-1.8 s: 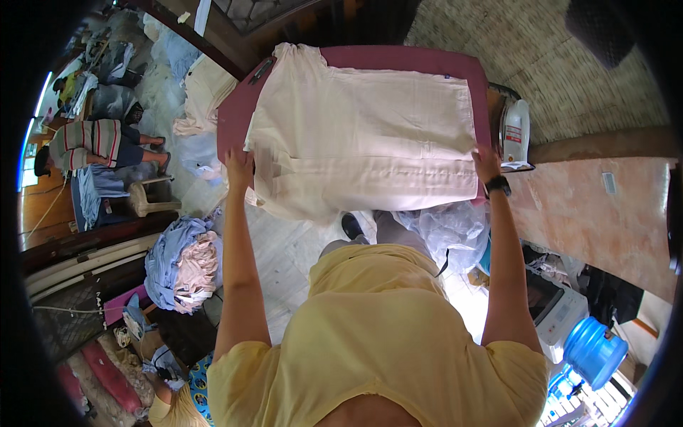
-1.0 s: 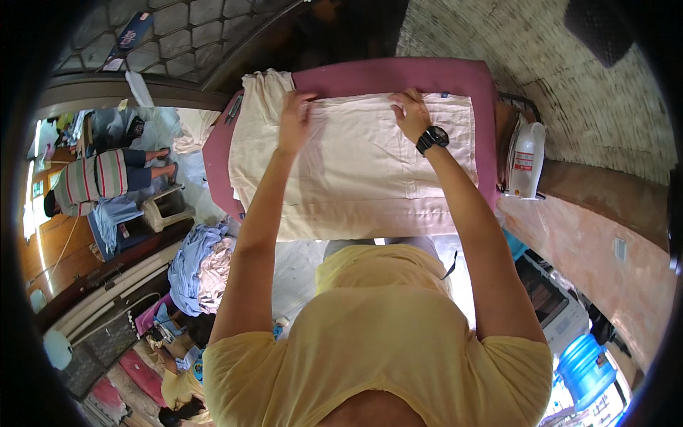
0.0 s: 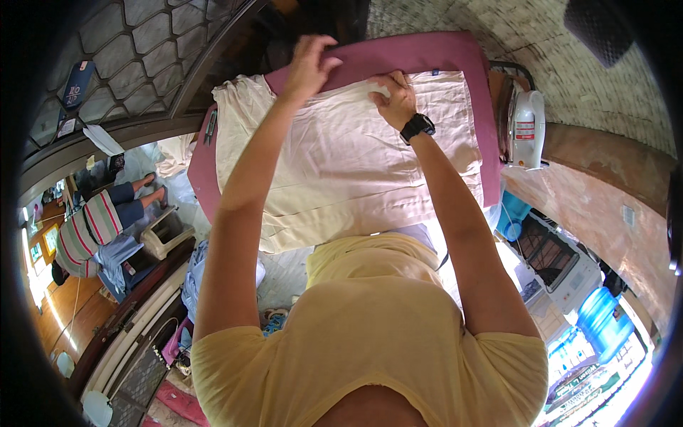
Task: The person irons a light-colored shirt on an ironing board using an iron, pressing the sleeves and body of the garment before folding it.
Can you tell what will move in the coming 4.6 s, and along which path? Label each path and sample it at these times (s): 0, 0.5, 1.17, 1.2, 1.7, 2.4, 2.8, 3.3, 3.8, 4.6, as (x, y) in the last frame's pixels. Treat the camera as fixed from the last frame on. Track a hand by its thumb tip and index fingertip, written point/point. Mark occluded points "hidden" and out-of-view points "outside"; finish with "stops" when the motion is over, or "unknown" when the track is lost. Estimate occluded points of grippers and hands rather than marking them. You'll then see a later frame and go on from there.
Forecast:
cream shirt: (347, 157) (348, 158) (343, 159) (343, 159) (357, 151) (380, 155) (391, 150) (381, 142) (359, 151) (368, 146)
left hand: (338, 59)/(332, 42) (357, 73)/(358, 72) (293, 71)/(283, 62) (291, 83)/(282, 73) (249, 89)/(249, 86) (428, 64)/(426, 50) (433, 48)/(429, 44) (377, 43)/(373, 33) (272, 100)/(267, 97) (453, 121)/(459, 98)
right hand: (374, 93)/(372, 81) (372, 93)/(372, 81) (401, 85)/(401, 69) (412, 81)/(412, 63) (448, 61)/(450, 55) (467, 177)/(477, 171) (463, 173)/(473, 171) (440, 111)/(446, 95) (439, 54)/(446, 55) (470, 163)/(477, 164)

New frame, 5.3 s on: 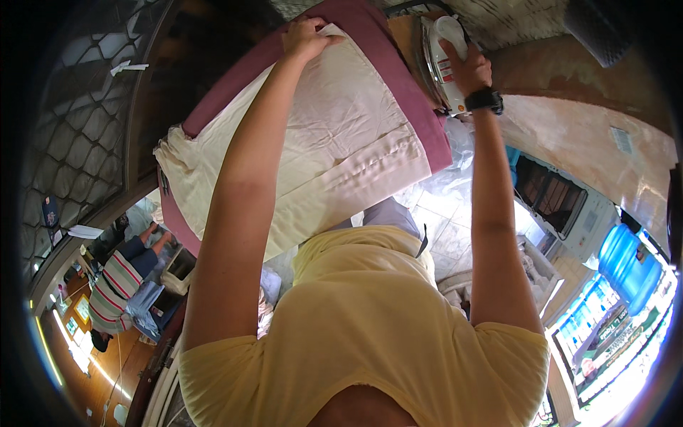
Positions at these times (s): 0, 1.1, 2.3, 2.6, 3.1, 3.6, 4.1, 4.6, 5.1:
cream shirt: (299, 144) (302, 138) (294, 154) (300, 149) (301, 155) (316, 148) (312, 143) (313, 146) (289, 147)
white and chrome iron: (448, 64) (377, 88) (325, 62) (282, 79) (219, 124) (217, 131) (332, 45) (313, 106) (407, 138)
left hand: (341, 41)/(323, 25) (338, 21)/(326, 20) (233, 102)/(226, 102) (206, 134)/(197, 135) (207, 130)/(203, 129) (203, 129)/(202, 127) (205, 132)/(201, 131) (201, 135)/(197, 135) (320, 32)/(309, 25)
right hand: (442, 44)/(460, 47) (366, 83)/(391, 87) (316, 69)/(331, 44) (268, 91)/(283, 62) (204, 139)/(222, 107) (190, 125)/(227, 114) (333, 32)/(339, 27) (318, 96)/(329, 95) (401, 141)/(423, 128)

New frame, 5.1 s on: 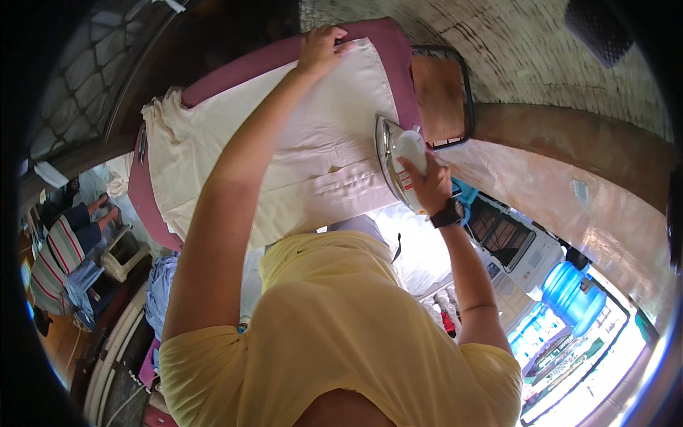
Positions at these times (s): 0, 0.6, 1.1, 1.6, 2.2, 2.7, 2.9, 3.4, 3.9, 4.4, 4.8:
cream shirt: (280, 144) (286, 141) (286, 141) (287, 142) (286, 142) (275, 155) (275, 155) (271, 149) (270, 155) (267, 162) (274, 153)
white and chrome iron: (403, 162) (389, 104) (389, 87) (393, 92) (410, 168) (358, 87) (330, 106) (291, 120) (217, 166) (253, 138) (253, 140)
left hand: (353, 45)/(344, 34) (366, 41)/(360, 38) (361, 39)/(358, 37) (363, 40)/(358, 37) (360, 41)/(356, 37) (333, 22)/(333, 14) (233, 106)/(233, 98) (164, 171)/(150, 173) (166, 190)/(162, 183) (181, 207)/(170, 201) (187, 202)/(174, 197)
right hand: (400, 164)/(418, 156) (384, 95)/(405, 100) (381, 72)/(402, 82) (383, 75)/(400, 83) (405, 172)/(421, 169) (357, 75)/(367, 70) (328, 86)/(331, 85) (281, 103)/(289, 97) (199, 154)/(214, 143) (244, 122)/(250, 115) (241, 123)/(251, 114)

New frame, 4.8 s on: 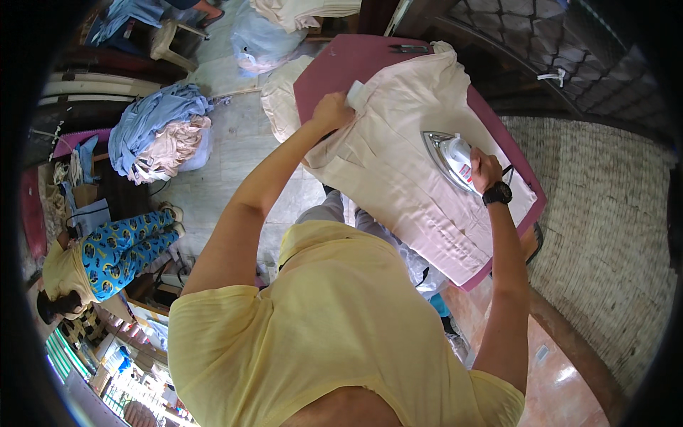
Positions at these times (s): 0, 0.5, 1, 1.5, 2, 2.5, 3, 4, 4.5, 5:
white and chrome iron: (454, 161) (431, 149) (397, 107) (374, 104) (475, 194) (380, 130) (361, 117) (541, 276) (506, 245) (475, 222)
left hand: (348, 109)/(343, 90) (378, 83)/(368, 71) (347, 86)/(337, 83) (329, 88)/(324, 81) (344, 131)/(330, 129) (339, 139)/(326, 138) (343, 142)/(338, 142) (349, 126)/(334, 121) (353, 118)/(332, 115) (327, 108)/(310, 109)
right hand: (471, 151)/(469, 151) (432, 146)/(445, 139) (388, 101)/(406, 94) (365, 89)/(378, 93) (488, 188)/(485, 195) (370, 134)/(385, 114) (348, 118)/(369, 99) (556, 256)/(551, 269) (511, 239)/(511, 240) (471, 228)/(484, 222)

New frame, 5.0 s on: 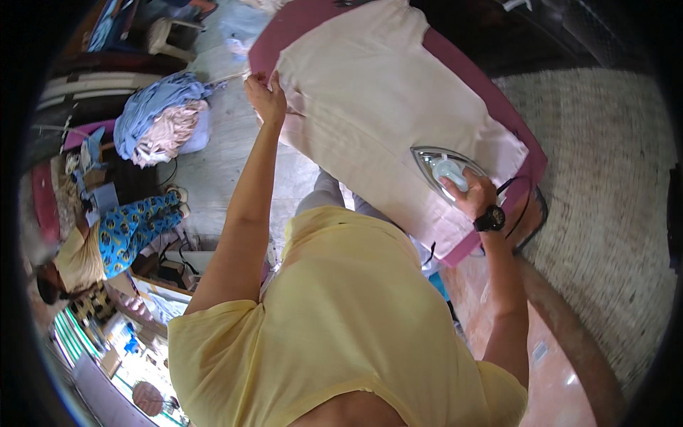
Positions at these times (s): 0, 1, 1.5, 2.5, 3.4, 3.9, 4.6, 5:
white and chrome iron: (449, 176) (345, 101) (326, 97) (449, 174) (444, 171) (437, 172) (416, 152) (475, 128)
left hand: (276, 72)/(261, 76) (287, 94)/(275, 95) (297, 100)/(285, 99) (292, 89)/(279, 84) (293, 41)/(284, 43) (295, 48)/(286, 50) (476, 96)/(482, 93) (456, 72)/(460, 68)
right hand: (443, 182)/(462, 177) (334, 100)/(360, 95) (315, 99)/(344, 93) (442, 159)/(454, 172) (445, 171)/(452, 182) (439, 184)/(443, 183) (397, 166)/(421, 159) (475, 116)/(486, 132)

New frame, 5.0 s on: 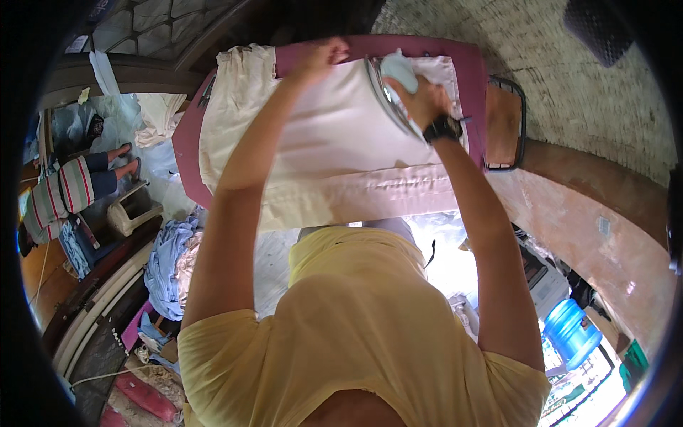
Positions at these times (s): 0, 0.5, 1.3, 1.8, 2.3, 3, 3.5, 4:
cream shirt: (329, 141) (333, 142) (323, 148) (334, 138) (342, 140) (355, 140) (350, 139) (345, 141)
white and chrome iron: (397, 91) (342, 100) (299, 82) (269, 110) (493, 90) (461, 145) (464, 103) (465, 98)
left hand: (342, 56)/(343, 49) (262, 68)/(260, 64) (224, 119)/(213, 119) (222, 120)/(209, 119) (242, 106)/(221, 101) (443, 63)/(437, 56) (438, 57)/(439, 55) (431, 48)/(428, 42)
right hand: (386, 84)/(410, 83) (336, 114)/(350, 86) (292, 96)/(305, 67) (250, 118)/(275, 95) (481, 67)/(495, 82) (458, 143)/(475, 144) (461, 92)/(474, 100) (461, 85)/(469, 93)

